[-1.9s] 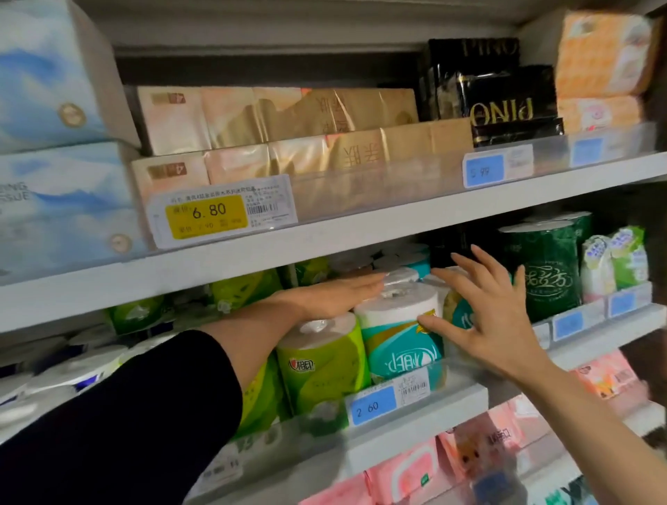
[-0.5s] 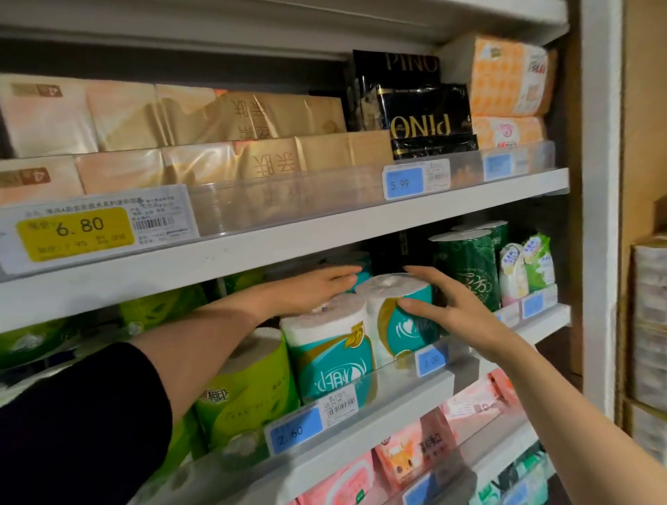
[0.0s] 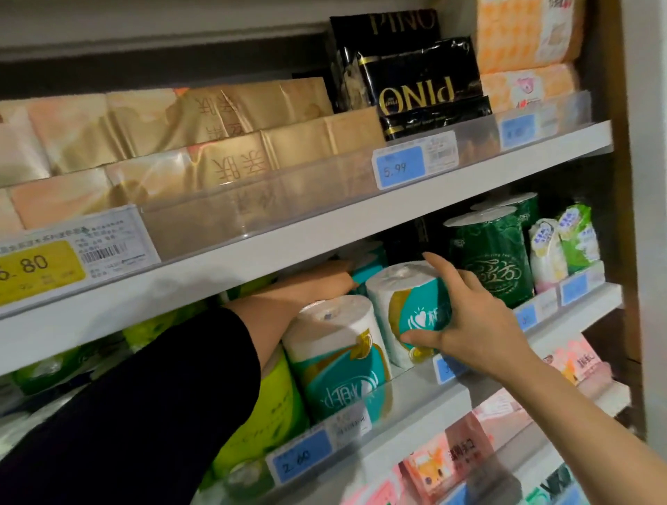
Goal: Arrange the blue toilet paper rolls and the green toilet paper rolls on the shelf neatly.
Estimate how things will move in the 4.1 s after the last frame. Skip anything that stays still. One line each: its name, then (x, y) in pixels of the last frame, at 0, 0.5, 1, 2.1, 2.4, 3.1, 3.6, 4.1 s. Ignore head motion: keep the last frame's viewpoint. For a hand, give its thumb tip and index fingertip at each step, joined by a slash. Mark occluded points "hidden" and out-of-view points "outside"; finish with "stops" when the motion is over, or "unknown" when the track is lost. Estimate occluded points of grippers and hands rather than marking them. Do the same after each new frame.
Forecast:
teal and white toilet paper roll: (413, 310) (432, 307) (438, 306) (420, 320) stops
teal and white toilet paper roll: (361, 271) (365, 278) (367, 287) (361, 275) (361, 275) hidden hidden hidden
dark green toilet paper roll: (490, 257) (490, 257) (490, 257) (490, 257) (480, 263) (467, 267) (479, 256) (617, 241)
right hand: (400, 339)/(422, 254) (421, 339)/(440, 271) (433, 337)/(446, 269) (510, 269)/(551, 236) (458, 260)/(494, 203) (456, 289)/(495, 226) (452, 295)/(501, 252) (554, 264)/outside

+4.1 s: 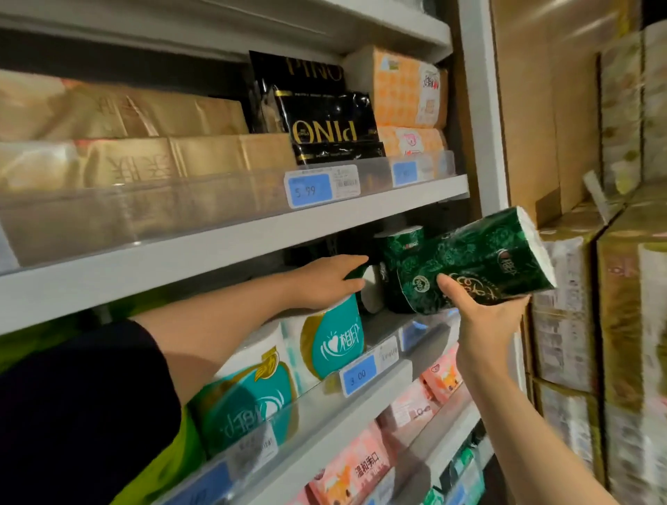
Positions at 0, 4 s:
dark green toilet paper roll: (474, 262) (518, 295)
left hand: (363, 279)/(366, 250) (366, 248)/(350, 239)
right hand: (434, 281)/(503, 257) (479, 331)/(515, 293)

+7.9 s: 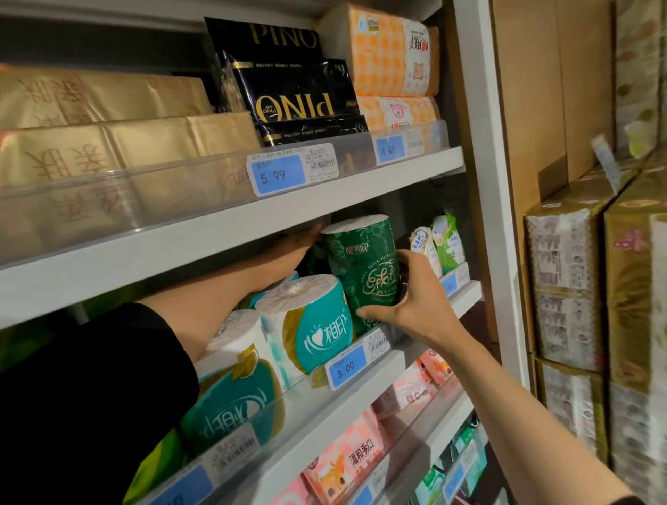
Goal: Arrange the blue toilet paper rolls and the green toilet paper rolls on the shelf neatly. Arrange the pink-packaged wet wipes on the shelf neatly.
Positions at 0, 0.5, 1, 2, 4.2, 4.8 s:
pink checked wet wipes pack with deer picture: (347, 458) (347, 458) (347, 458) (347, 458) (369, 456) (379, 458)
right hand: (356, 311)/(386, 258) (352, 310)/(389, 264) (356, 295)/(379, 269) outside (394, 463)/(389, 409) (421, 409)/(413, 390)

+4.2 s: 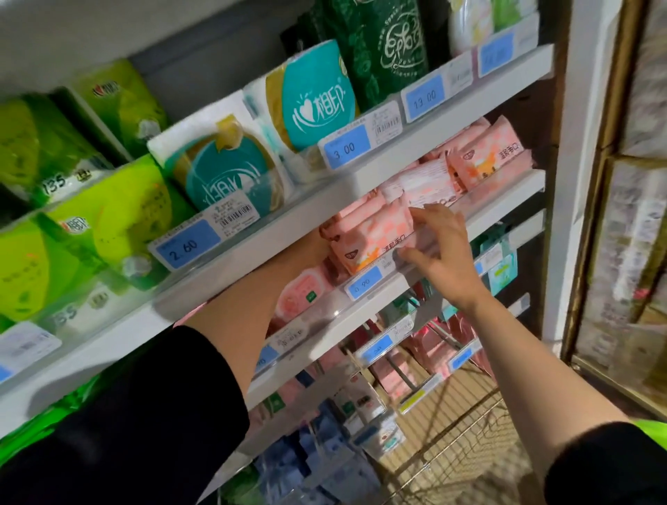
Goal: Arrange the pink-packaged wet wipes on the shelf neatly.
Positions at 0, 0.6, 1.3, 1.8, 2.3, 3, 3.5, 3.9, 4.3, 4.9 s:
pink checked wet wipes pack with deer picture: (422, 187) (422, 187) (419, 200) (440, 186) (448, 223) (465, 182) (470, 181) (484, 203) (480, 192) (478, 179)
left hand: (330, 246)/(343, 230) (369, 226)/(354, 232) (371, 243)/(355, 225) (376, 248)/(363, 221) (406, 198)/(423, 207) (450, 195)/(423, 158) (459, 216)/(426, 191) (472, 192)/(467, 161) (460, 198)/(443, 183) (456, 170)/(453, 156)
right hand: (398, 246)/(406, 210) (437, 206)/(434, 191) (413, 199)/(417, 166) (458, 208)/(459, 184) (476, 227)/(480, 206) (493, 186)/(500, 161) (474, 193)/(483, 176) (502, 197)/(491, 174) (510, 197)/(510, 179) (532, 155)/(516, 177)

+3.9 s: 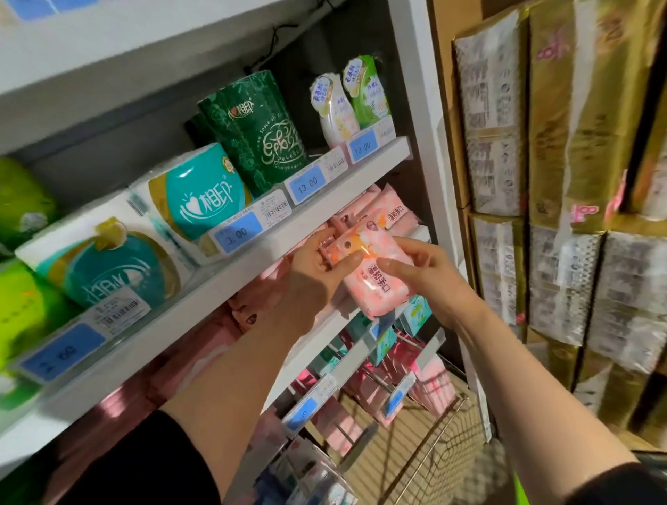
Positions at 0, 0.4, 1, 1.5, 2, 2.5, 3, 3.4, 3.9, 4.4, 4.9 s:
pink checked wet wipes pack with deer picture: (370, 268) (368, 257) (367, 244) (355, 235) (347, 257) (352, 256) (347, 254) (339, 256) (341, 258) (343, 261) (347, 262)
left hand: (359, 259)/(350, 234) (350, 265)/(335, 252) (347, 239)/(345, 226) (330, 226)/(324, 222) (339, 261)/(334, 240) (349, 257)/(341, 234) (341, 253)/(336, 235) (346, 252)/(324, 222) (340, 245)/(326, 223) (348, 265)/(328, 230) (338, 260)/(337, 233)
right hand: (381, 264)/(374, 242) (391, 259)/(391, 244) (406, 222)/(398, 240) (403, 257)/(395, 259) (366, 270)/(368, 254) (390, 238)/(400, 220) (371, 217)/(397, 199) (370, 227)/(405, 202) (370, 229)/(399, 206) (370, 228)/(399, 206) (382, 223)/(411, 202)

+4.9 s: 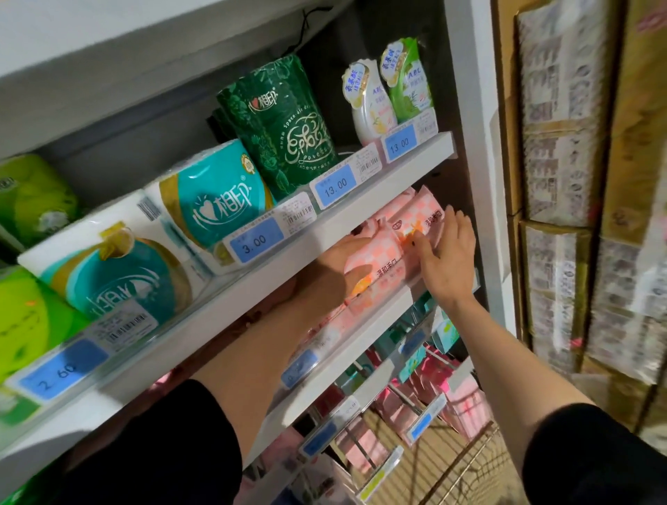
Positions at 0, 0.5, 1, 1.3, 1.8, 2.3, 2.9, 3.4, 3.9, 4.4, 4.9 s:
pink checked wet wipes pack with deer picture: (375, 271) (377, 265) (359, 266) stops
left hand: (366, 269)/(366, 239) (367, 271)/(368, 230) (336, 305)/(309, 262) (310, 320)/(296, 284) (331, 297)/(319, 259) (341, 277)/(338, 248) (315, 348)/(314, 312) (213, 376)/(194, 336) (211, 387)/(212, 354) (205, 398)/(206, 363) (110, 482)/(116, 438)
right hand: (417, 229)/(451, 205) (409, 228)/(440, 204) (394, 257)/(422, 233) (369, 285)/(396, 254) (370, 289)/(395, 262) (378, 289)/(401, 260) (347, 313)/(387, 279) (253, 384)/(299, 334) (250, 400)/(293, 355) (250, 408)/(287, 363) (200, 454)/(237, 397)

